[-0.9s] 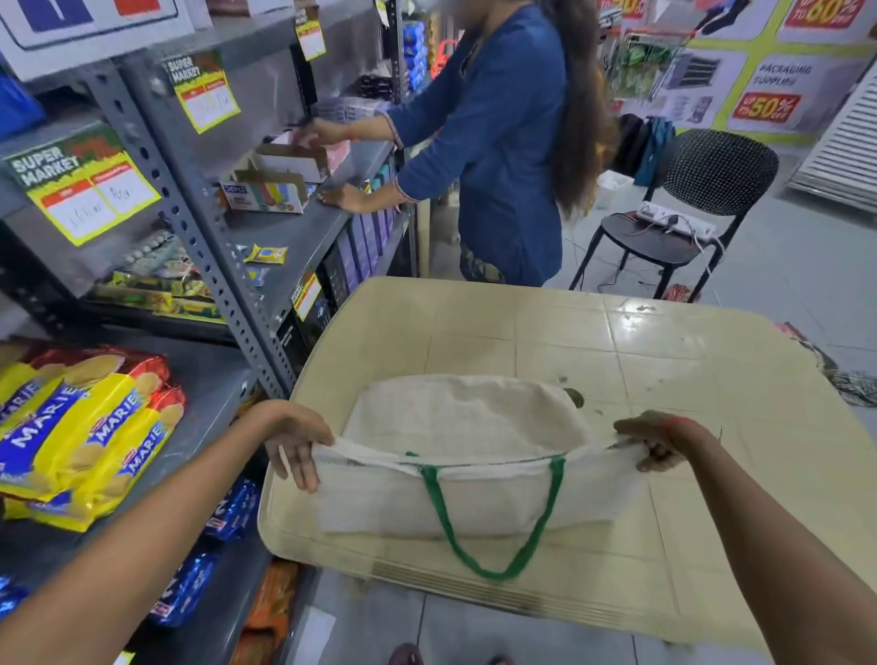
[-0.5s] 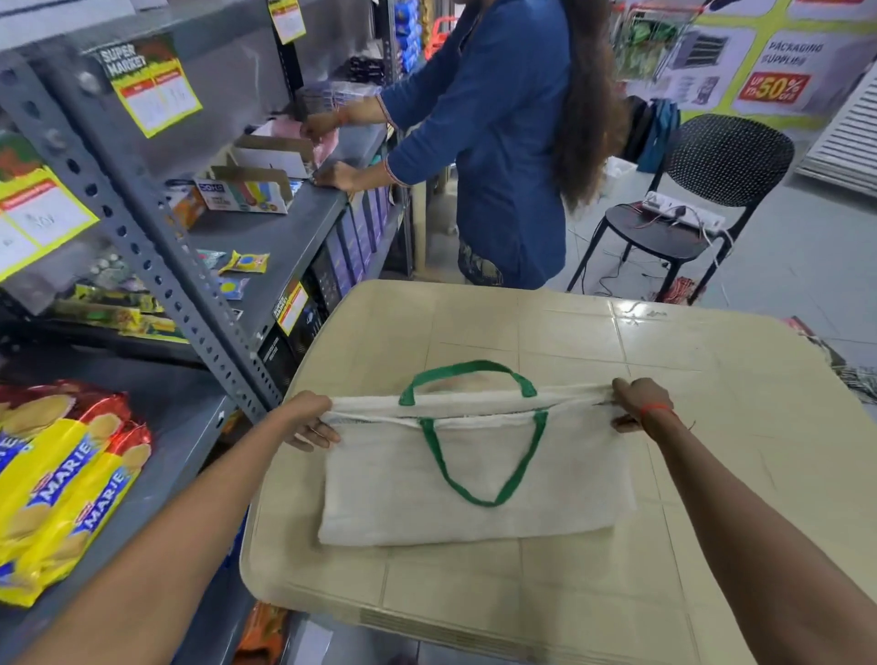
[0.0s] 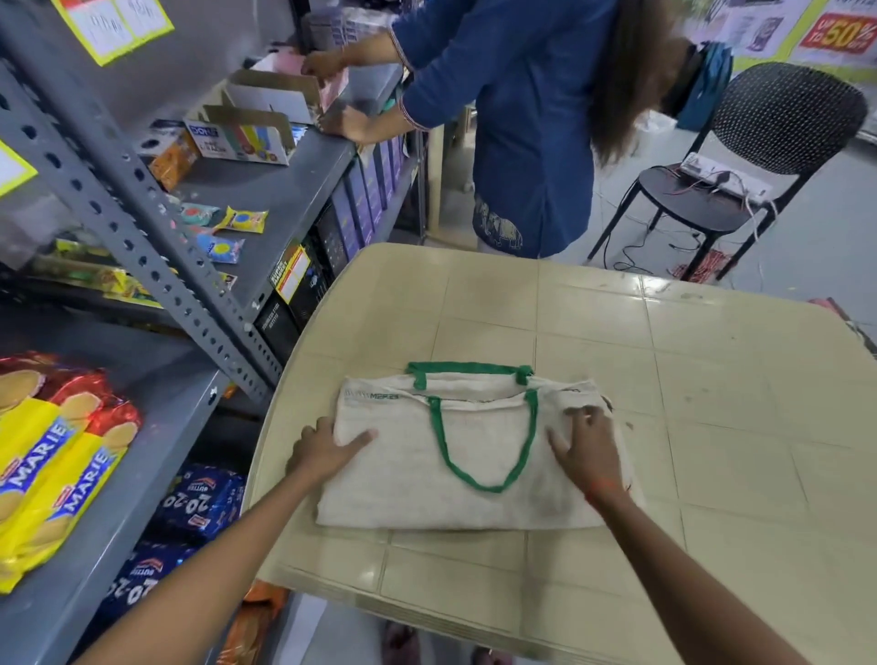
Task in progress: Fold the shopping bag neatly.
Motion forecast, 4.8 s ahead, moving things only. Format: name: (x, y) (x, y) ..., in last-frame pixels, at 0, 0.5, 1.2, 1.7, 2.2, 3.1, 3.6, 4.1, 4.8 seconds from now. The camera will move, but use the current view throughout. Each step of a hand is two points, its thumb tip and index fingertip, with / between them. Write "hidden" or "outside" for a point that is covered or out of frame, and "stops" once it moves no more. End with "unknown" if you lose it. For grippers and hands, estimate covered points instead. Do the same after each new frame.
cream cloth shopping bag with green handles: (473, 457) (490, 471) (494, 475) (503, 476) (497, 479) (504, 474) (520, 484) (526, 440) (521, 481)
left hand: (371, 432)/(334, 435) (397, 522)/(372, 514) (415, 422)/(390, 410) (460, 433)/(483, 424) (411, 469)/(437, 463) (370, 499)/(378, 485) (458, 470)/(458, 464) (500, 361)/(492, 337) (480, 487)/(463, 495)
right hand: (539, 438)/(560, 428) (562, 468)/(543, 434) (443, 553)/(440, 520) (443, 548)/(441, 519) (429, 558)/(439, 524) (425, 590)/(436, 579) (580, 505)/(570, 510) (607, 398)/(627, 397) (526, 514)/(540, 531)

